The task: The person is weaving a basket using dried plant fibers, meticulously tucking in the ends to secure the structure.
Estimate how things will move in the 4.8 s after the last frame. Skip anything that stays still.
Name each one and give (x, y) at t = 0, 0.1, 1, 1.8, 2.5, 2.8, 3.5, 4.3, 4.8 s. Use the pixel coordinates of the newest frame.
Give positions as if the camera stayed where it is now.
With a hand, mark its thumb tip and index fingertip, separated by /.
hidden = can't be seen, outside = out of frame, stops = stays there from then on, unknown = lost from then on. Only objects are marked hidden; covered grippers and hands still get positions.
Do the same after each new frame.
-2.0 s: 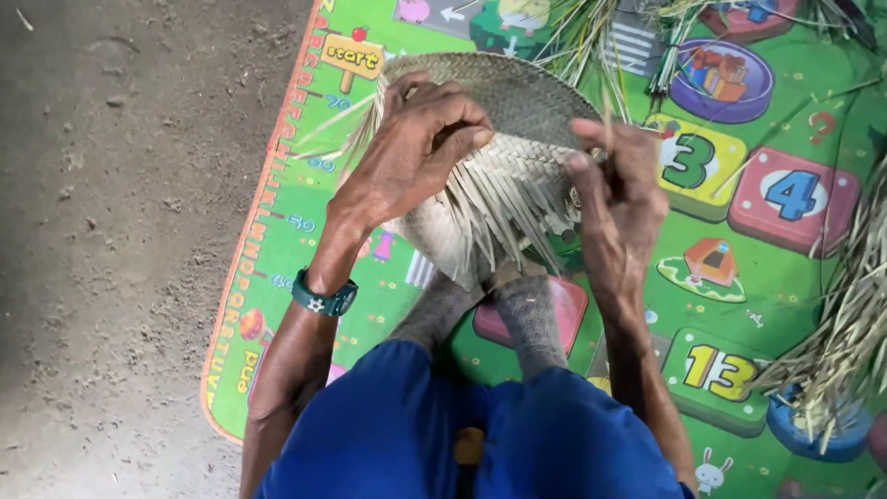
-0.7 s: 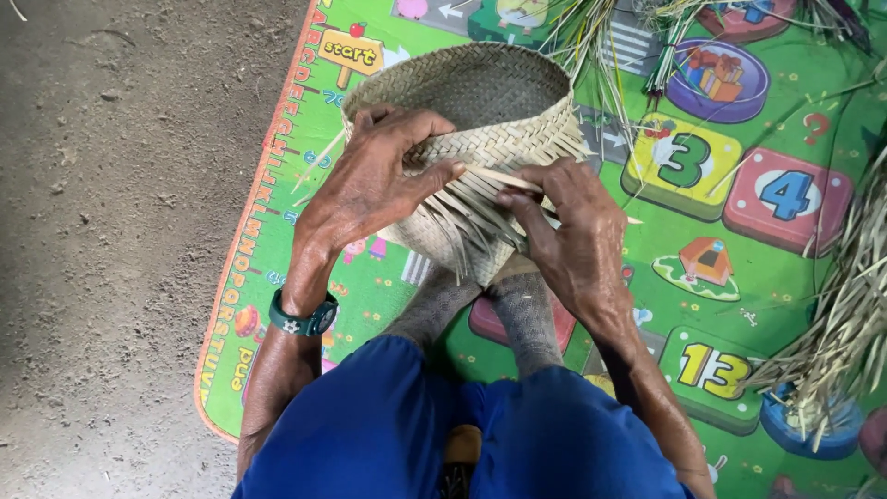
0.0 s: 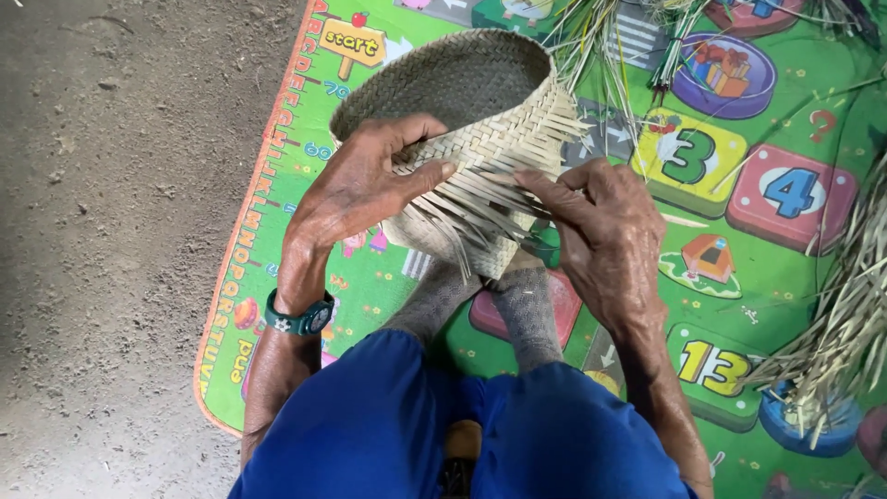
thin wooden weaving stick: (593, 201) (587, 201) (568, 190) (562, 187) (564, 178) (565, 174) (566, 179) (566, 189) (567, 172)
left hand: (453, 161)/(447, 168) (454, 160)/(446, 167) (438, 165)/(458, 160) (448, 174)/(456, 156) (430, 177)/(436, 183) (436, 178)/(441, 186) (441, 186)/(445, 198) (439, 181)/(447, 186) (452, 177)/(425, 195)
right hand: (545, 191)/(521, 175) (536, 193)/(516, 177) (522, 182)/(505, 171) (516, 181)/(515, 175) (540, 189)/(535, 181) (502, 196)/(508, 189) (498, 198)/(507, 197) (516, 205)/(523, 210) (518, 185)/(524, 169)

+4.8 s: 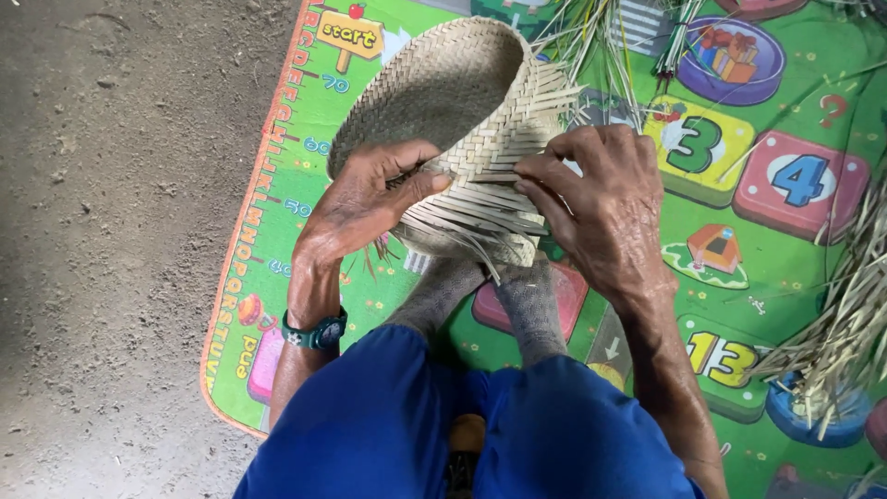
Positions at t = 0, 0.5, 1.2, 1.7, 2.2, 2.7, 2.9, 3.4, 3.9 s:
woven straw basket: (452, 139) (454, 127) (523, 100) (527, 105) (529, 110) stops
thin wooden weaving stick: (568, 166) (652, 138) (574, 223) (585, 223) (588, 228) (601, 242) (601, 239) (611, 247) (617, 244)
left hand: (451, 174)/(423, 192) (426, 150)/(422, 158) (479, 162)/(487, 144) (483, 157)/(494, 139) (497, 157)/(503, 134) (493, 165)/(502, 150) (497, 166)/(506, 155) (493, 171)/(501, 170) (490, 171)/(492, 173)
right hand: (518, 180)/(524, 164) (651, 132)/(654, 135) (566, 208)/(534, 179) (561, 210)/(534, 177) (563, 216)/(538, 181) (570, 223)/(545, 191) (571, 225)/(547, 190) (583, 232)/(547, 191) (582, 227)/(548, 191)

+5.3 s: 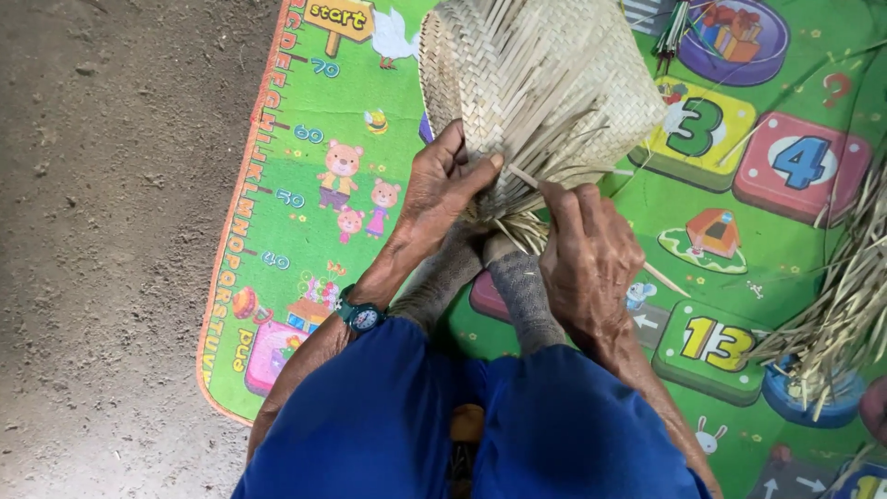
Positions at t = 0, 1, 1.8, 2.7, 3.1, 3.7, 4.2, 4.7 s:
thin wooden weaving stick: (597, 230) (583, 215) (573, 212) (581, 208) (577, 204) (587, 205) (598, 213) (606, 226)
left hand: (502, 159)/(498, 128) (510, 164)/(513, 132) (507, 180)/(496, 127) (528, 145)/(536, 138) (494, 148)/(476, 123) (504, 161)/(513, 148) (491, 167)/(500, 157) (510, 173)/(516, 144)
right hand: (561, 200)/(545, 180) (562, 195)/(546, 189) (549, 191)/(544, 187) (560, 187)/(556, 181) (558, 184)/(553, 181) (556, 178)/(552, 169) (569, 188)/(552, 168) (594, 195)/(582, 183)

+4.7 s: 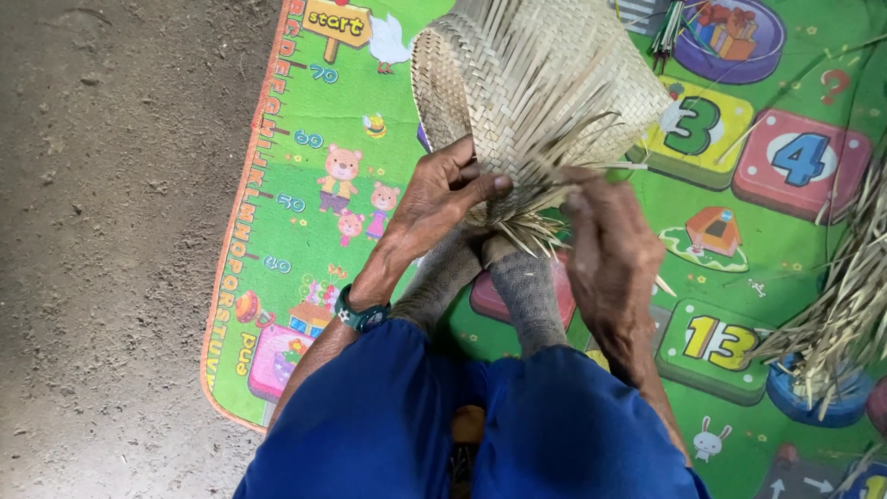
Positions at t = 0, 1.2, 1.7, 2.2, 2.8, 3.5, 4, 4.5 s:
thin wooden weaving stick: (599, 229) (588, 251) (595, 259) (583, 251) (577, 249) (568, 224) (556, 213) (549, 207)
left hand: (504, 177)/(509, 147) (479, 167)/(497, 152) (487, 165)/(507, 152) (502, 179)/(515, 172) (502, 181)/(520, 160) (521, 194)/(528, 157) (520, 190)/(525, 167) (519, 189)/(520, 159)
right hand: (587, 197)/(574, 186) (560, 226)/(534, 190) (561, 232)/(532, 197) (558, 220)/(535, 193) (553, 219)/(547, 206) (569, 202)/(563, 185) (575, 177)/(580, 144) (557, 176)/(555, 176)

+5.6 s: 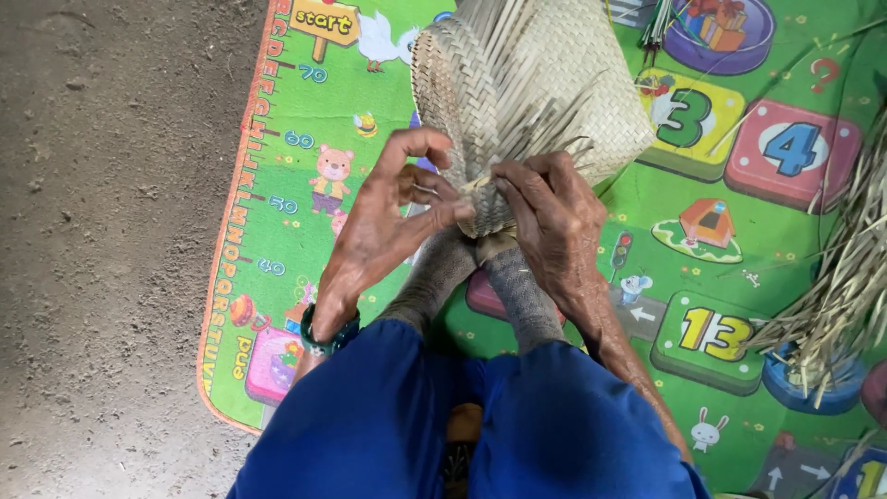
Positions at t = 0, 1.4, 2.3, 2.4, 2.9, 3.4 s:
woven straw basket: (527, 108) (516, 107) (500, 100) (502, 101) (482, 146) (499, 159)
thin wooden weaving stick: hidden (503, 208) (549, 242) (562, 238) (661, 195) (576, 218)
left hand: (468, 204)/(455, 150) (466, 187)/(459, 189) (446, 159)/(448, 171) (444, 164)/(444, 175) (482, 164)/(437, 178) (525, 169)/(504, 173)
right hand: (502, 178)/(497, 168) (497, 238)/(504, 219) (559, 252)/(552, 238) (571, 247)/(568, 237) (616, 201)/(646, 172) (527, 229)/(554, 203)

